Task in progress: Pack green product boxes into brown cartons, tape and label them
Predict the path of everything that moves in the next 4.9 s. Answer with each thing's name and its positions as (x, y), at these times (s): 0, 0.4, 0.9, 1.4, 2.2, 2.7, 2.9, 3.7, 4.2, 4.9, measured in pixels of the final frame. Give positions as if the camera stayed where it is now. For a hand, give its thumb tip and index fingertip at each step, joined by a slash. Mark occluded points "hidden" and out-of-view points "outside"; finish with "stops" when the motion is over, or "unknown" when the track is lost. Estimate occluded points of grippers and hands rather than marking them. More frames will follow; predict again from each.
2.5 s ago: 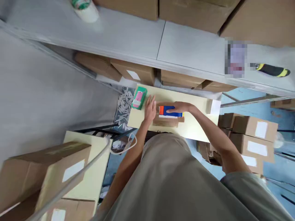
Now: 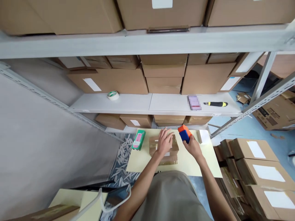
orange and blue tape dispenser: (185, 133) (176, 122) (172, 117) (167, 102) stops
left hand: (171, 136)/(176, 133) (173, 132)/(177, 125) (170, 130)/(174, 122) (175, 125)/(174, 112) (156, 146)/(153, 146) (151, 153)/(151, 150) (152, 162)/(153, 156) (147, 151)/(149, 149) (160, 163)/(151, 149) (149, 155)/(149, 155)
right hand: (185, 140)/(187, 139) (176, 130)/(177, 128) (171, 126)/(172, 124) (169, 108)/(169, 106) (173, 143)/(176, 141) (178, 147)/(177, 143) (181, 156)/(178, 154) (182, 146)/(179, 148) (172, 151)/(181, 151) (181, 151)/(183, 156)

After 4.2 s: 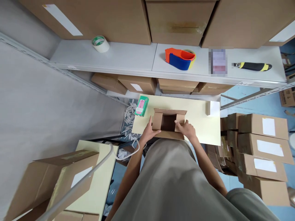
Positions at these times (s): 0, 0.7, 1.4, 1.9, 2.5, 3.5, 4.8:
small brown carton: (169, 123) (169, 121) (129, 147) (81, 206) (71, 202) (66, 205) (63, 208)
left hand: (162, 130)/(153, 117) (151, 123)/(151, 122) (128, 159)/(125, 153) (89, 216)/(90, 212) (86, 208)/(84, 206) (59, 216)/(62, 206) (58, 214)/(65, 205)
right hand: (175, 121)/(184, 121) (184, 123)/(185, 127) (144, 138)/(148, 131) (102, 180)/(105, 173) (85, 181)/(90, 173) (76, 172)/(78, 168) (31, 220)/(36, 215)

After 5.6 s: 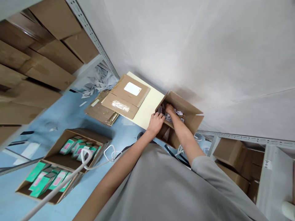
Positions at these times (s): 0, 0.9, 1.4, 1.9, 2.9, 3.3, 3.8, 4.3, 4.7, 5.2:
small brown carton: (168, 134) (167, 133) (169, 134) (165, 142) outside outside outside outside outside outside
green and pink product box: (206, 188) (206, 188) (206, 188) (206, 188) (206, 188) (206, 188) (208, 187) (219, 198) outside outside
tapered white paper scrap: (167, 134) (169, 136) (171, 138) (171, 147) outside outside outside outside hidden hidden
narrow white paper strip: hidden (163, 130) (163, 134) (164, 141) outside outside outside outside hidden hidden
left hand: (162, 120)/(163, 120) (162, 119)/(163, 119) (159, 123)/(163, 116) (148, 134)/(148, 132) (200, 215)/(198, 210) (199, 209)/(199, 206) (197, 191)/(205, 178) (211, 200)/(217, 192) outside (201, 215)/outside
right hand: (164, 108)/(165, 108) (165, 134)/(163, 132) (178, 145)/(180, 145) (173, 157)/(173, 158) outside outside outside outside outside outside

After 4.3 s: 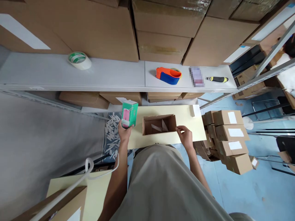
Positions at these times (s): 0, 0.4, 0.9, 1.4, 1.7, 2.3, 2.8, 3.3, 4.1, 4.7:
small brown carton: (159, 125) (159, 129) (159, 125) (158, 125) (158, 126) (160, 128) (132, 163) outside outside outside
green and pink product box: (129, 114) (158, 120) (161, 125) (159, 124) (159, 125) (160, 126) (128, 167) outside outside outside
left hand: (134, 123)/(124, 118) (148, 129)/(148, 117) (147, 133)/(153, 122) (148, 129)/(153, 121) (148, 129)/(152, 121) (149, 139)/(145, 130) (123, 190)/(114, 184) outside outside outside
right hand: (177, 128)/(176, 128) (172, 128)/(170, 127) (171, 131)/(169, 118) (170, 126)/(165, 119) (170, 126)/(166, 121) (175, 126)/(175, 130) (142, 154)/(146, 154) (89, 217)/(98, 210) outside outside

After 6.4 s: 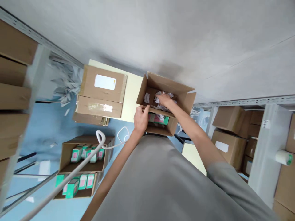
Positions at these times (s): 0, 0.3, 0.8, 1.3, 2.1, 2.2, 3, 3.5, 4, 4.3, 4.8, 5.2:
small brown carton: (161, 124) (162, 125) (158, 126) (158, 123) (169, 136) (181, 149) (203, 187) (202, 183) (198, 182) stops
green and pink product box: (159, 120) (159, 122) (153, 122) (159, 123) (172, 140) (184, 154) (207, 194) (207, 188) hidden hidden hidden hidden
crumpled white paper wad: (160, 117) (159, 120) (159, 119) (159, 119) (172, 137) (185, 150) (209, 193) (207, 189) hidden hidden hidden hidden
crumpled white paper wad: (159, 98) (157, 100) (162, 126) (150, 123) (164, 137) (179, 148) (206, 189) (207, 185) hidden hidden hidden hidden
left hand: (146, 113)/(148, 106) (147, 111)/(147, 107) (144, 117)/(147, 109) (143, 122)/(138, 109) (156, 132)/(154, 132) (174, 143)/(172, 143) (204, 182)/(203, 180) (204, 181)/(216, 179) (204, 176)/(203, 176) (203, 174)/(203, 174) (204, 174)/(205, 175) outside
right hand: (159, 94)/(163, 92) (154, 98)/(156, 93) (160, 126)/(162, 121) (169, 130)/(173, 126) (182, 148)/(180, 149) (191, 165)/(188, 165) (206, 209)/(200, 202) (201, 197)/(207, 199) (203, 201)/(200, 195) (200, 197)/(199, 193) (204, 199)/(201, 197) outside

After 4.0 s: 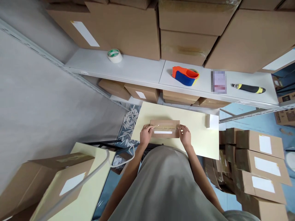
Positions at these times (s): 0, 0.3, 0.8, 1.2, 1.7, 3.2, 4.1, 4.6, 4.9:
orange and blue tape dispenser: (185, 76) (185, 76) (185, 76) (182, 75) (183, 88) (166, 141) (164, 129) (170, 125) (169, 127)
left hand: (152, 127)/(154, 126) (152, 126)/(154, 125) (153, 125)/(154, 124) (172, 100)/(176, 97) (169, 115)/(170, 110) (156, 133)/(157, 134) (146, 123)/(146, 125) (142, 124)/(142, 126) (143, 126)/(143, 127)
right hand: (179, 128)/(177, 127) (179, 127)/(178, 126) (179, 125)/(179, 127) (183, 82)/(188, 74) (179, 98)/(182, 96) (163, 146)/(168, 144) (161, 133)/(167, 132) (164, 129)/(173, 128) (164, 130)/(173, 130)

